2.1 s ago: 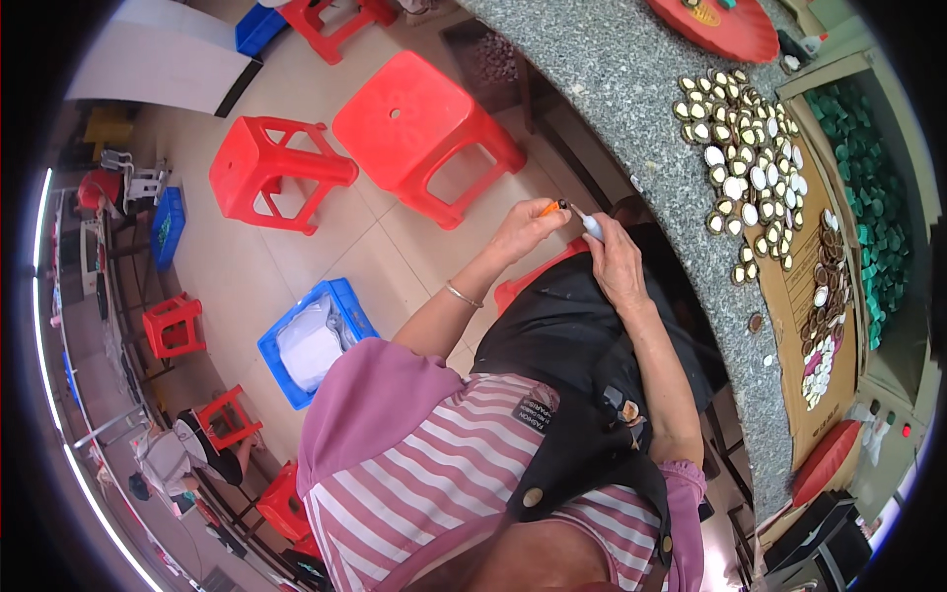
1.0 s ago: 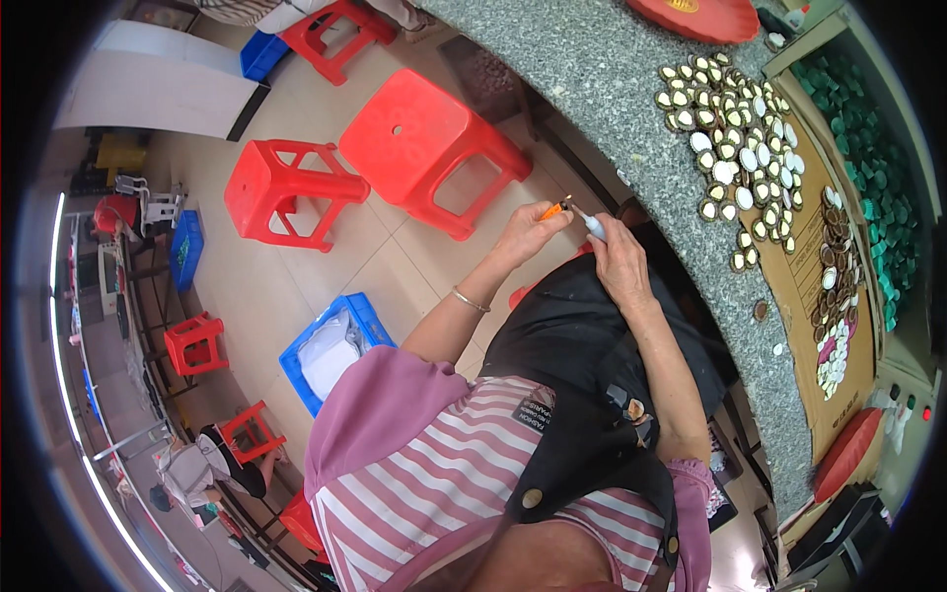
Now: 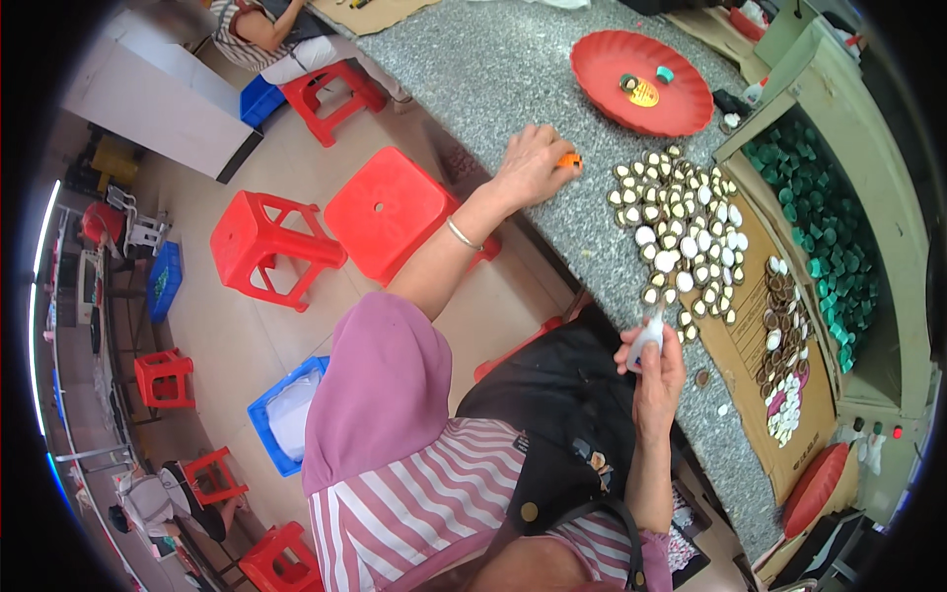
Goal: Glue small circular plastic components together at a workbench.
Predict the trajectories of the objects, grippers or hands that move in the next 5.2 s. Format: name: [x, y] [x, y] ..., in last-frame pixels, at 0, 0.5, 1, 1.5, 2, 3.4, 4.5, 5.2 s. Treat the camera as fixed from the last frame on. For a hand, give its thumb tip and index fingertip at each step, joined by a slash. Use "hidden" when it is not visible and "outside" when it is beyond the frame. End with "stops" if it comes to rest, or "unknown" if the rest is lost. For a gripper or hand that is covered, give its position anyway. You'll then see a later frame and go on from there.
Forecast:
small translucent glue bottle: [647, 342] [725, 316] [708, 184] [582, 123] [602, 153] [728, 468] [737, 418] [752, 464]
white plastic bag: hidden outside outside [563, 15] outside [681, 43] stops
brown round plastic base: [701, 379] hidden hidden hidden hidden [706, 380] [722, 410] [727, 389]
left hand: [577, 177]/[573, 155] [560, 4]/outside outside [533, 70]/[537, 41] [503, 36]/[496, 10] [692, 393]/[715, 372] [704, 420]/[730, 403] [714, 388]/[732, 376]
right hand: [650, 341]/[646, 320] [732, 312]/[725, 302] [702, 183]/[696, 173] [571, 120]/[568, 110] [594, 150]/[586, 142] [729, 468]/[737, 455] [728, 415]/[735, 402] [741, 463]/[764, 459]

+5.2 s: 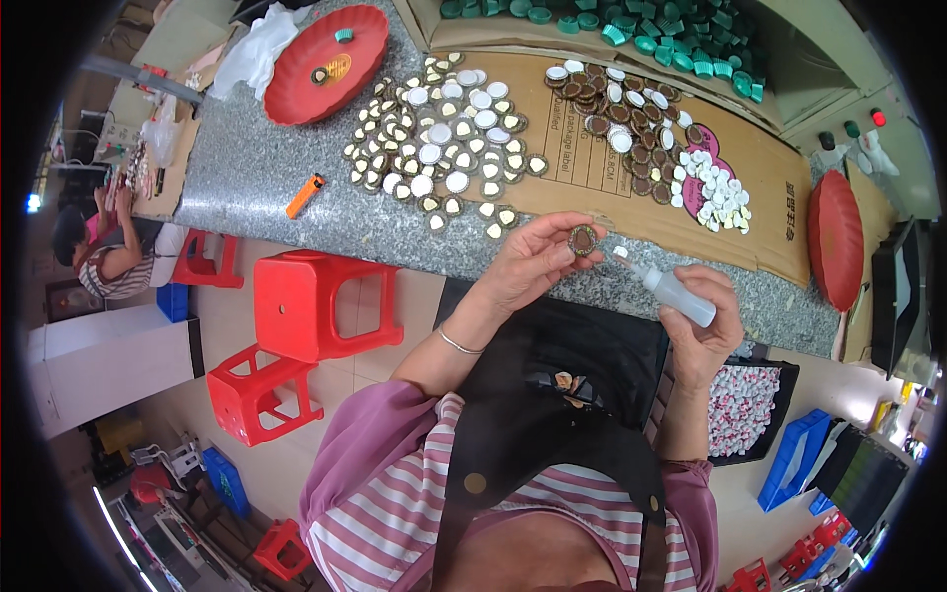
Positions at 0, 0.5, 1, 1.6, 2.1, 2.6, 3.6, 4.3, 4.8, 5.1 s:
small translucent glue bottle: [679, 297] [652, 292] [650, 292] [653, 292] [652, 292] [659, 292] [651, 299] stops
left hand: [568, 249]/[586, 219] [571, 249]/[592, 221] [575, 251]/[597, 226] [576, 253]/[597, 228] [577, 254]/[597, 230] [575, 257]/[596, 232] [570, 249]/[589, 220] [578, 257]/[600, 235] stops
right hand: [664, 306]/[691, 281] [636, 301]/[660, 273] [634, 302]/[655, 276] [634, 301]/[656, 276] [634, 301]/[657, 276] [637, 300]/[660, 275] [632, 305]/[653, 282] stops

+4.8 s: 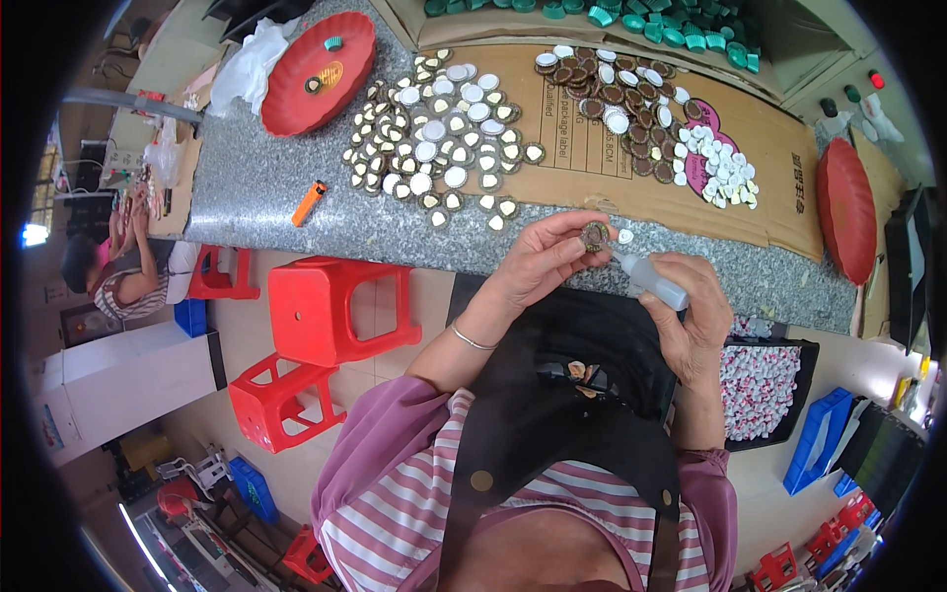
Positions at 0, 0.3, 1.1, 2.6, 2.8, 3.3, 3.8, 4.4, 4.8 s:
small translucent glue bottle: [656, 281] [657, 282] [783, 282] stops
right hand: [641, 291]/[660, 266] [642, 291]/[661, 266] [772, 275]/[785, 268] [676, 208]/[672, 199] [679, 215]/[672, 203] [638, 240]/[635, 227] [624, 237]/[622, 228] [621, 238]/[617, 231] unknown

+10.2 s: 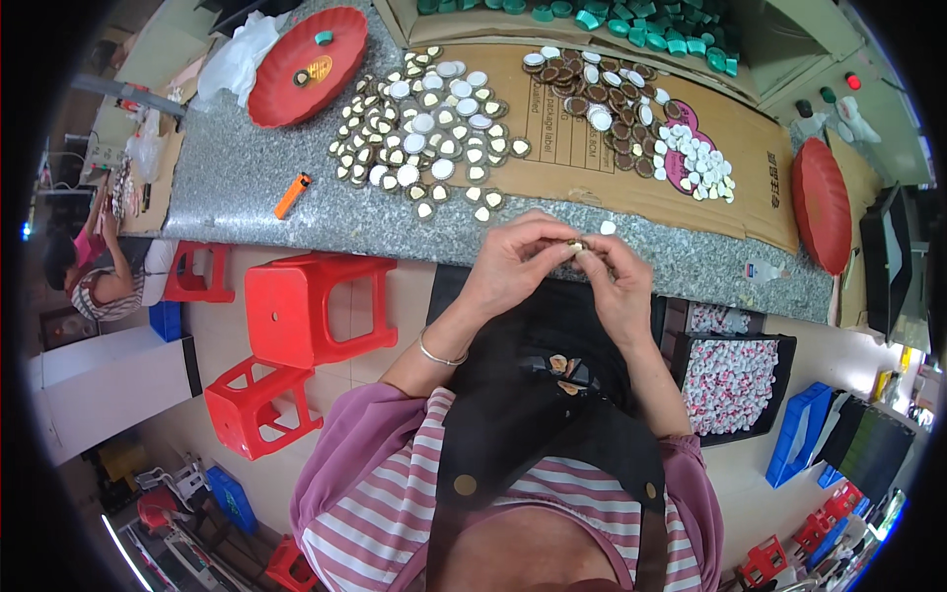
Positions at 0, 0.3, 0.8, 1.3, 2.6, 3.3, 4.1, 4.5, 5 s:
small translucent glue bottle: [762, 271] [762, 271] [762, 271] [764, 275] [647, 217] [696, 254] [677, 253] stops
brown round plastic base: [577, 247] [585, 267] hidden hidden hidden hidden hidden hidden hidden
small cream plastic insert: [577, 247] [585, 267] hidden hidden hidden hidden hidden hidden hidden
brown round plastic base: hidden hidden hidden [582, 105] [594, 214] [595, 217] [597, 221] stops
left hand: [569, 250]/[579, 236] [577, 266]/[585, 260] [450, 131]/[454, 101] [570, 127]/[573, 113] [588, 236]/[599, 200] unknown
right hand: [584, 252]/[581, 246] [587, 273]/[587, 263] [679, 290]/[689, 288] [751, 267]/[780, 265] [629, 228]/[631, 192] [681, 270]/[700, 243] [651, 271]/[675, 243] stops

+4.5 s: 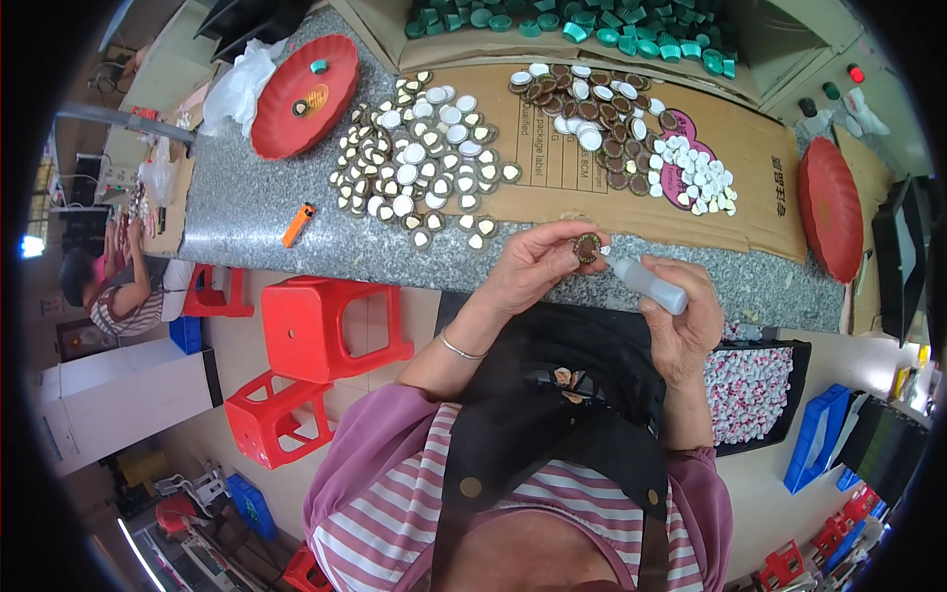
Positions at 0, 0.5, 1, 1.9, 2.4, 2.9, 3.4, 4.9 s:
small translucent glue bottle: [651, 286] [656, 283] [655, 284] [648, 291] [648, 291] [656, 292] [658, 296] [762, 287]
brown round plastic base: [587, 247] [587, 252] [584, 248] [582, 244] [589, 250] [586, 253] [594, 250] [540, 242]
left hand: [574, 255]/[594, 227] [575, 257]/[594, 230] [571, 256]/[590, 229] [567, 250]/[588, 224] [574, 258]/[595, 233] [570, 258]/[593, 234] [577, 257]/[598, 232] [523, 251]/[542, 222]
right hand: [635, 297]/[658, 269] [639, 293]/[662, 267] [638, 295]/[661, 267] [632, 302]/[652, 274] [635, 302]/[656, 272] [642, 302]/[664, 273] [646, 303]/[665, 277] [617, 264]/[604, 241]

